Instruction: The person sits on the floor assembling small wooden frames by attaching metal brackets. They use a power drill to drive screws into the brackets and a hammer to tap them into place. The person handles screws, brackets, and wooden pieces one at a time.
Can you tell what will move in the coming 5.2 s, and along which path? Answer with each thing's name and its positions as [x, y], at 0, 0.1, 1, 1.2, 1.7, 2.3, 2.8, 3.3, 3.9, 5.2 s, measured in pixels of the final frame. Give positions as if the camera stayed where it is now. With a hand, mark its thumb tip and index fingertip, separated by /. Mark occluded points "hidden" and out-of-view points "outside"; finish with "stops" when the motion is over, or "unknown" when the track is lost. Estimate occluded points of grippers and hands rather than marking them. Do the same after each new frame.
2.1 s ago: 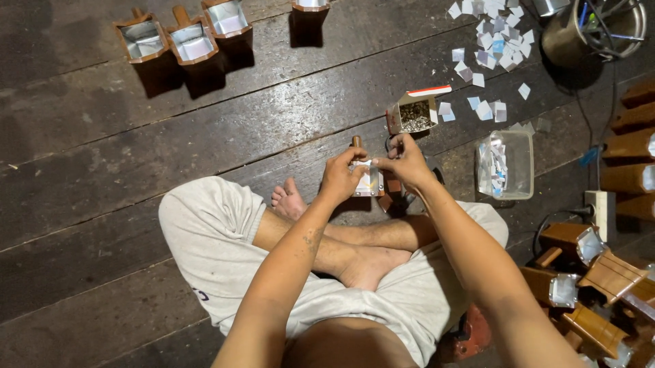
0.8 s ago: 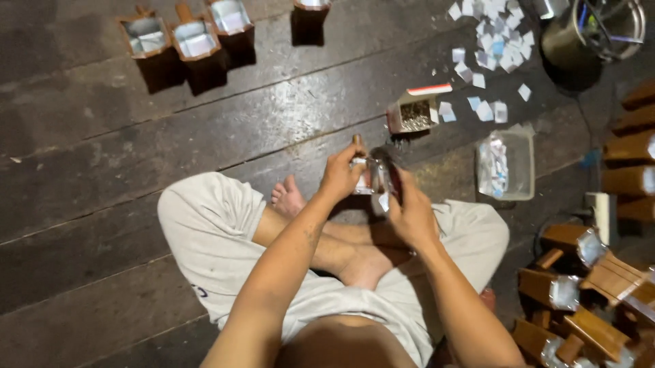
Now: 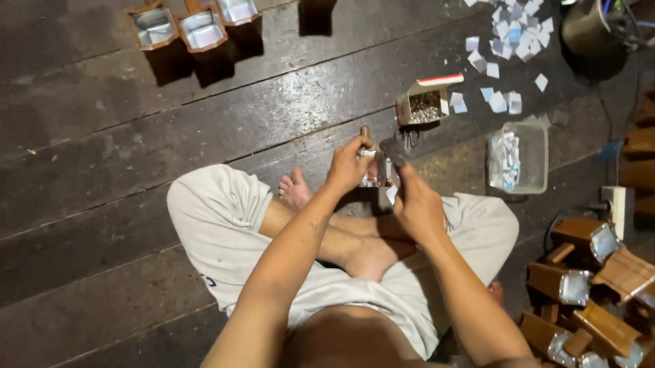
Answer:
claw hammer with red and black handle: [400, 169] [398, 176] hidden hidden [450, 171] [450, 171] [450, 171] [448, 175] [394, 173] [440, 169]
small metal screw: hidden hidden hidden hidden [422, 119] [371, 151] [366, 151] hidden hidden hidden
right hand: [400, 198]/[402, 167] [401, 196]/[403, 167] [417, 112]/[414, 114] [421, 110]/[420, 110] [423, 119]/[424, 115] [373, 152]/[372, 150] [370, 153]/[375, 145] [437, 188]/[451, 188] [391, 194]/[402, 168] [426, 178]/[445, 161]

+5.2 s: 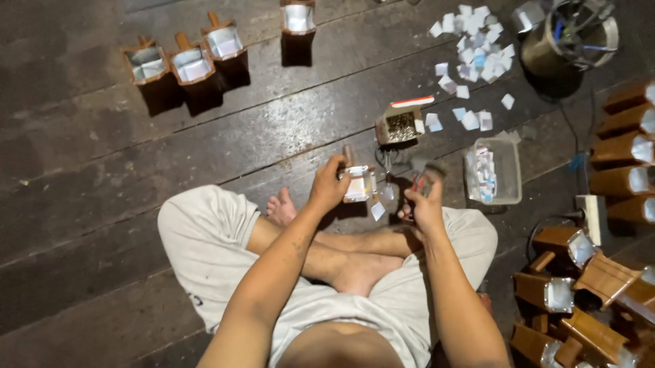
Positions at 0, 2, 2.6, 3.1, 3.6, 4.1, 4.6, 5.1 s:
claw hammer with red and black handle: [420, 184] [389, 202] stops
metal-lined wooden frame with peg: [298, 18] [298, 18] [305, 21] [324, 74] [346, 177] [342, 177] [346, 173] [348, 176]
left hand: [348, 179]/[346, 167] [291, 56]/[266, 42] [296, 22]/[270, 25] [310, 74]/[308, 74] [335, 165]/[336, 156] [331, 171]/[328, 159] [334, 176]/[335, 161] [338, 170]/[338, 165]
right hand: [407, 193]/[423, 177] [584, 271]/[593, 270] [473, 174]/[483, 159] [496, 172]/[500, 170] [495, 156]/[503, 153] [351, 174]/[350, 171] [391, 155]/[397, 153] [515, 180]/[522, 176]

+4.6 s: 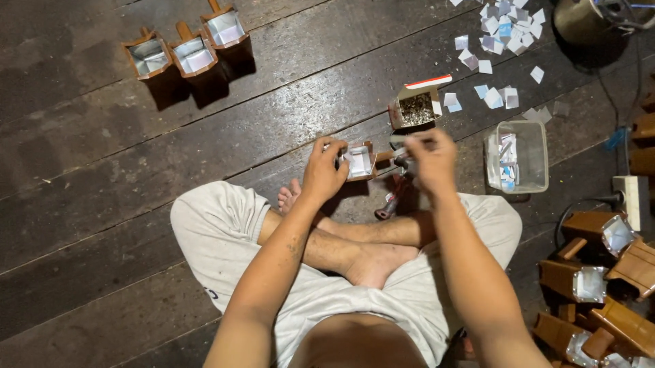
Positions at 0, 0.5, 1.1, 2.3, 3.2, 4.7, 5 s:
metal-lined wooden frame with peg: [357, 162] [359, 165] [356, 165] [355, 172] stops
right hand: [405, 141]/[411, 139] [542, 162]/[550, 157] [365, 168]/[365, 161] [378, 160]/[368, 155] [357, 161]/[359, 156] stops

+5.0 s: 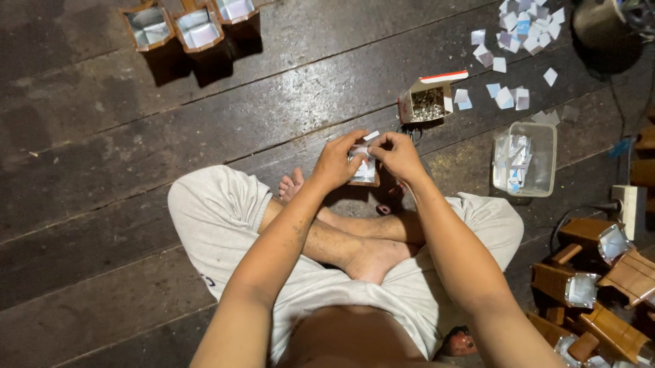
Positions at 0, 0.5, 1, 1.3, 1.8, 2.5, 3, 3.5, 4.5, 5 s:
red power drill: [460, 341] [460, 341] [494, 327] [546, 334] [385, 289] [133, 163] [168, 172] [167, 167] [253, 176] [268, 169]
left hand: [362, 154]/[368, 134] [363, 152]/[367, 137] [362, 151]/[365, 145] [361, 153]/[361, 152] [366, 154]/[358, 155] [366, 152]/[360, 151] [366, 153]/[357, 152] [366, 152]/[356, 151] [355, 154]/[351, 145] [356, 154]/[352, 145]
right hand: [370, 148]/[372, 144] [520, 240]/[530, 243] [487, 321]/[479, 327] [545, 343]/[550, 324] [572, 257]/[632, 214] [458, 185]/[478, 132] [445, 184]/[460, 128] [435, 182]/[447, 128] [448, 190]/[467, 137] [440, 186]/[456, 135]

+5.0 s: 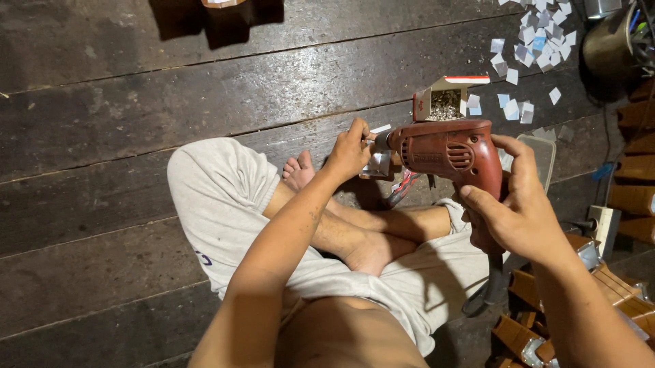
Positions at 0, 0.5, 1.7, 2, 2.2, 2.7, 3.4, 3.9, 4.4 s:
red power drill: [451, 154] [451, 155] [444, 148] [442, 150] [474, 163] [537, 335] [483, 328] stops
thin metal bracket strip: [370, 142] [371, 142] [371, 143] [371, 142] [373, 142] [384, 146] stops
left hand: [368, 147]/[367, 136] [370, 147]/[366, 136] [363, 148]/[369, 137] [362, 148]/[369, 136] [369, 148]/[369, 137] [381, 149]/[375, 141] stops
right hand: [469, 190]/[493, 141] [468, 190]/[491, 141] [460, 186]/[483, 137] [453, 188]/[477, 136] [479, 201]/[507, 150] [536, 364]/[520, 342] [512, 237]/[526, 231] [443, 111]/[439, 108] [450, 107]/[454, 101]

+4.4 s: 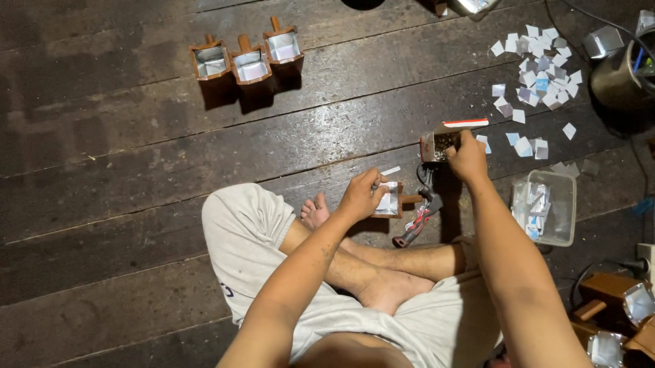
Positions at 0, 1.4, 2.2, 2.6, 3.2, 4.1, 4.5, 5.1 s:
claw hammer with red and black handle: [420, 218] [420, 218] [418, 216] [447, 208] [421, 198] [413, 204] [450, 214] [446, 211]
right hand: [453, 148]/[457, 142] [395, 184]/[393, 181] [414, 221]/[429, 223] [438, 212]/[443, 204] [411, 216]/[418, 211] [416, 219]/[419, 202] [446, 209]/[458, 195] [444, 150]/[441, 148]

